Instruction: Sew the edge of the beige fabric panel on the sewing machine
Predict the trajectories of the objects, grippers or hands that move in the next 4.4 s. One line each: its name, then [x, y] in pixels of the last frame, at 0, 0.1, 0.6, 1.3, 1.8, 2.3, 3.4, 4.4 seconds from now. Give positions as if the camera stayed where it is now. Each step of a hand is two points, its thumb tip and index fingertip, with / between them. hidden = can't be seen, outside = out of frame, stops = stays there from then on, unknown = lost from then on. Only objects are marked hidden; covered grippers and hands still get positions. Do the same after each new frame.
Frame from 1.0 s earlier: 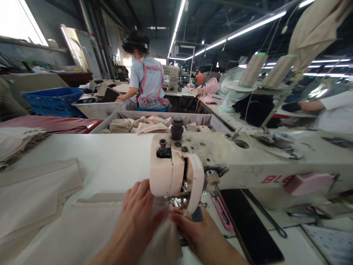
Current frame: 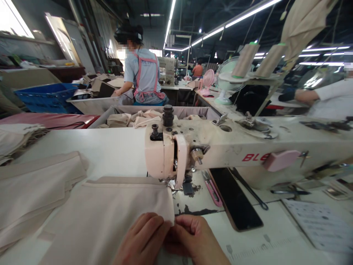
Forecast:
beige fabric panel: [113, 221] [114, 220] [114, 221] [109, 221] [114, 203] [118, 187] [149, 220] [142, 219]
left hand: [164, 240]/[173, 228] [165, 240]/[173, 229] [168, 236]/[172, 230] [161, 209]/[167, 203] [157, 184]/[163, 186] [154, 168]/[157, 178] [146, 220]/[151, 202] [169, 227]/[162, 227]
right hand: [166, 223]/[161, 231] [166, 225]/[161, 232] [169, 229]/[161, 230] [171, 228]/[166, 232] [172, 210]/[161, 207] [176, 210]/[165, 195] [179, 233]/[169, 218] [172, 214]/[167, 211]

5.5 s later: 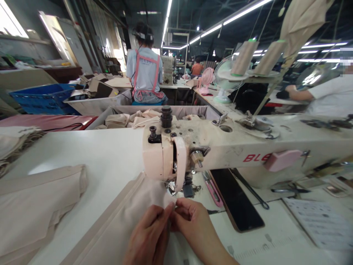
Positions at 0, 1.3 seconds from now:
left hand: [166, 224]/[177, 204] [162, 195]/[160, 201]
right hand: [166, 215]/[166, 215] [165, 230]/[160, 210]

